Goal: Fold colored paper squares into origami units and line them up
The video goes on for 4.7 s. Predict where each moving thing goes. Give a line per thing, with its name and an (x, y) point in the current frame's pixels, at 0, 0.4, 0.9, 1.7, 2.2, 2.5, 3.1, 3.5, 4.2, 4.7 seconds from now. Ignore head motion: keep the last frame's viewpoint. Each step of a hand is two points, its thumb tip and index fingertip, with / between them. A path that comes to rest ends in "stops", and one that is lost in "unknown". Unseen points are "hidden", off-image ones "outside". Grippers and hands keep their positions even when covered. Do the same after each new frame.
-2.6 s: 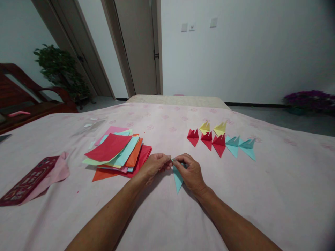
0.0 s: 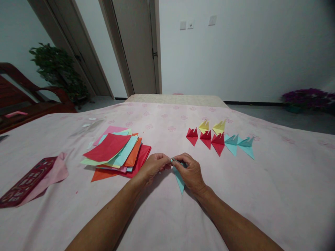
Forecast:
left hand: (172, 159)/(170, 164) (172, 158)/(169, 163) (171, 160)/(170, 163) (173, 159)/(173, 159) (173, 159)/(175, 158) (172, 159)/(174, 158) (171, 159)/(175, 159) (172, 160)/(175, 160) (173, 159)/(173, 158) (172, 158)/(172, 160)

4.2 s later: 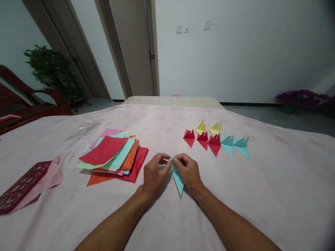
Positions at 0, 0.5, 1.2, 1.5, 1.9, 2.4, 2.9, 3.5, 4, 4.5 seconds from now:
light blue origami unit: (177, 178) (177, 178) (178, 177) (178, 177) (178, 176) (179, 173) (179, 173) (179, 176) (242, 154) (260, 149)
left hand: (170, 161)/(169, 160) (169, 160)/(169, 162) (173, 162)/(170, 160) (175, 169)/(173, 162) (177, 175)/(178, 166) (183, 186)/(177, 156) (177, 186)/(173, 153) (175, 195)/(171, 158) (172, 193)/(172, 161) (171, 194)/(172, 163)
right hand: (174, 159)/(174, 162) (174, 158)/(174, 161) (175, 160)/(175, 162) (177, 164)/(175, 160) (182, 169)/(179, 155) (191, 157)/(190, 147) (193, 164)/(190, 153) (186, 178)/(185, 177) (247, 158)/(243, 156) (263, 143)/(262, 140)

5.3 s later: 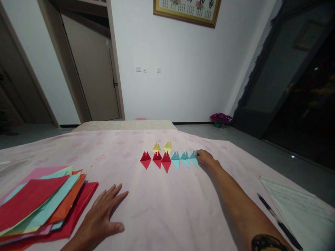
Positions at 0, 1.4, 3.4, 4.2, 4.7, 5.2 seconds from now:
light green paper square: (15, 229) (15, 229) (17, 212) (74, 203) (132, 203) (128, 204)
left hand: (121, 228)/(126, 194) (111, 209)/(117, 199) outside (106, 212)/(106, 204) (131, 212)/(130, 189) (127, 210)/(126, 187)
right hand: (195, 157)/(196, 154) (146, 192)/(144, 191) (146, 193)/(143, 193) (149, 190)/(147, 187) (138, 197)/(136, 186) (127, 201)/(129, 184)

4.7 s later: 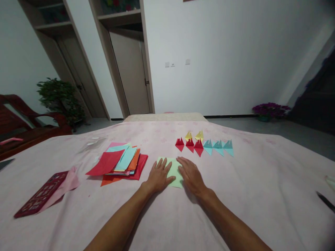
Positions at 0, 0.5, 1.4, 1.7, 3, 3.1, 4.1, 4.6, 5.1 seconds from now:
light green paper square: (173, 172) (170, 173) (173, 154) (175, 164) (177, 167) (177, 166) (177, 165) (182, 166) (180, 166)
left hand: (174, 177)/(172, 163) (171, 175)/(168, 162) (163, 151)/(163, 149) (166, 165)/(168, 157) (166, 174)/(167, 176) (166, 173)/(165, 177) (171, 177)/(179, 171) (182, 165)/(179, 156) (179, 167)/(174, 158)
right hand: (181, 167)/(177, 160) (170, 170)/(170, 160) (185, 150)/(183, 150) (187, 175)/(183, 177) (190, 168)/(190, 171) (189, 166)/(193, 170) (187, 167)/(183, 167) (190, 169)/(184, 168) (187, 165)/(183, 161)

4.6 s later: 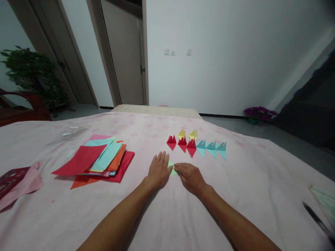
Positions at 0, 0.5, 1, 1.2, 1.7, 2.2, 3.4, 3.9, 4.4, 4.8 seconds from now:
light green paper square: (172, 168) (169, 167) (168, 167) (165, 168) (164, 171) (165, 180) (164, 171) (165, 170) (162, 170) (162, 170)
left hand: (172, 166)/(169, 156) (168, 169)/(164, 158) (161, 171)/(157, 159) (155, 173)/(151, 161) (156, 180)/(153, 163) (151, 179)/(156, 177) (149, 180)/(149, 182) (151, 182)/(161, 175) (158, 196)/(163, 175) (150, 186)/(150, 169)
right hand: (180, 172)/(174, 171) (177, 167)/(173, 162) (180, 165)/(182, 156) (183, 166)/(182, 159) (180, 172)/(179, 171) (182, 189)/(176, 186) (177, 169)/(180, 175) (176, 167)/(176, 165) (167, 181)/(163, 166) (175, 174)/(174, 162)

